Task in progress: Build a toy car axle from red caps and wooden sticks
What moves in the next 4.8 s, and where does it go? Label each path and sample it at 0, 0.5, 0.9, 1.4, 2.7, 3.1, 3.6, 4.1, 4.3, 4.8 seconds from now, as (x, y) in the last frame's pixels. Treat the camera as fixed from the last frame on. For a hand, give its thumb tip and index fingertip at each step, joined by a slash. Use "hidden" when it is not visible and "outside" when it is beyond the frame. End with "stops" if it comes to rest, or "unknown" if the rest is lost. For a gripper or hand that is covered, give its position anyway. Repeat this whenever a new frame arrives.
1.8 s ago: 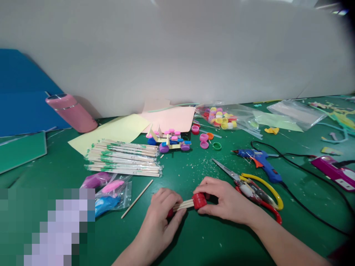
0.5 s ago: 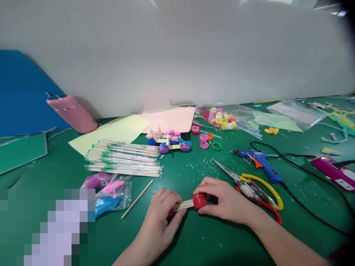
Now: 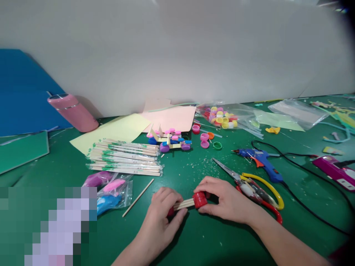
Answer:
left hand: (184, 207)/(184, 210) (164, 195)/(171, 190) (133, 188)/(144, 185) (170, 219)/(171, 198) (172, 215)/(176, 202) (173, 216)/(176, 203) (183, 219)/(185, 201) (188, 208)/(192, 205) (188, 207)/(192, 207) (189, 207)/(193, 207)
right hand: (200, 212)/(194, 199) (203, 220)/(192, 190) (205, 196)/(199, 177) (208, 213)/(200, 191) (201, 209)/(195, 196) (202, 210)/(195, 197) (202, 213)/(194, 191) (201, 211)/(194, 195) (201, 211)/(194, 196) (200, 212)/(194, 198)

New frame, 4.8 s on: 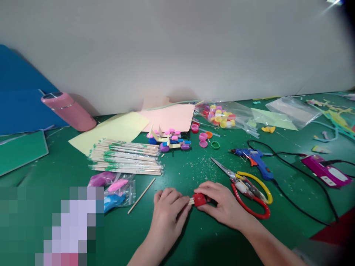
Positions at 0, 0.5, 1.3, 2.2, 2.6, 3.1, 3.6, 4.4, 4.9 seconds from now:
left hand: (188, 204)/(193, 204) (188, 204)/(192, 204) (188, 204)/(192, 204) (188, 204)/(192, 204) (188, 204)/(192, 204) (188, 204)/(192, 204) (189, 204)/(192, 204) (162, 203)/(162, 189) (167, 220)/(168, 197)
right hand: (199, 208)/(193, 196) (199, 208)/(193, 197) (199, 207)/(193, 197) (198, 207)/(193, 197) (198, 207)/(193, 197) (198, 207)/(193, 196) (198, 207)/(193, 197) (204, 205)/(199, 184) (210, 198)/(205, 185)

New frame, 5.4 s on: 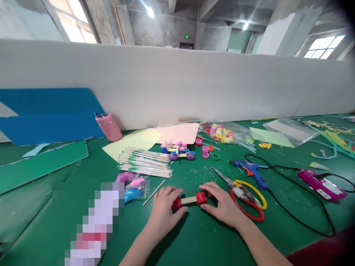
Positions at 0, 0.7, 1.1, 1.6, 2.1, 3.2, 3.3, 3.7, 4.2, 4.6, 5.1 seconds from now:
wooden stick axle with red caps: (189, 200) (191, 200) (191, 200) (191, 199) (191, 200) (191, 200) (191, 200) (191, 200) (190, 193) (190, 190) (190, 189)
single wooden stick: (154, 192) (154, 192) (154, 192) (154, 192) (154, 192) (160, 190) (163, 193) (169, 195) (165, 191) stops
left hand: (183, 206)/(186, 193) (191, 201)/(194, 200) (191, 201)/(194, 201) (191, 202)/(193, 201) (170, 195)/(172, 187) (161, 189)/(162, 193) (164, 190)/(165, 195) (171, 194)/(171, 197) (167, 191)/(167, 193) (167, 190)/(166, 191) (166, 189)/(165, 190)
right hand: (203, 206)/(198, 189) (203, 203)/(198, 191) (203, 203)/(198, 191) (203, 203)/(198, 192) (213, 193)/(208, 185) (203, 208)/(201, 187) (204, 210)/(201, 186) (203, 208)/(199, 189) (201, 199)/(196, 187) (201, 194)/(196, 182) (203, 196)/(199, 180)

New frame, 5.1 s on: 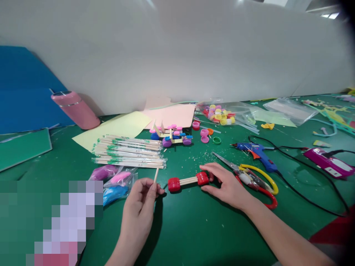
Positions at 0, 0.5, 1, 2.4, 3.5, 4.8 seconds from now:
single wooden stick: (154, 188) (159, 188) (155, 188) (187, 213) (188, 213) (173, 197)
left hand: (157, 184)/(156, 185) (162, 186)/(162, 188) (158, 189)/(159, 189) (192, 211)/(192, 226) (194, 215)/(195, 226) (171, 204)/(176, 202)
right hand: (205, 187)/(199, 168) (205, 183)/(199, 167) (208, 182)/(205, 162) (195, 184)/(186, 186) (191, 199)/(187, 188) (193, 192)/(189, 191)

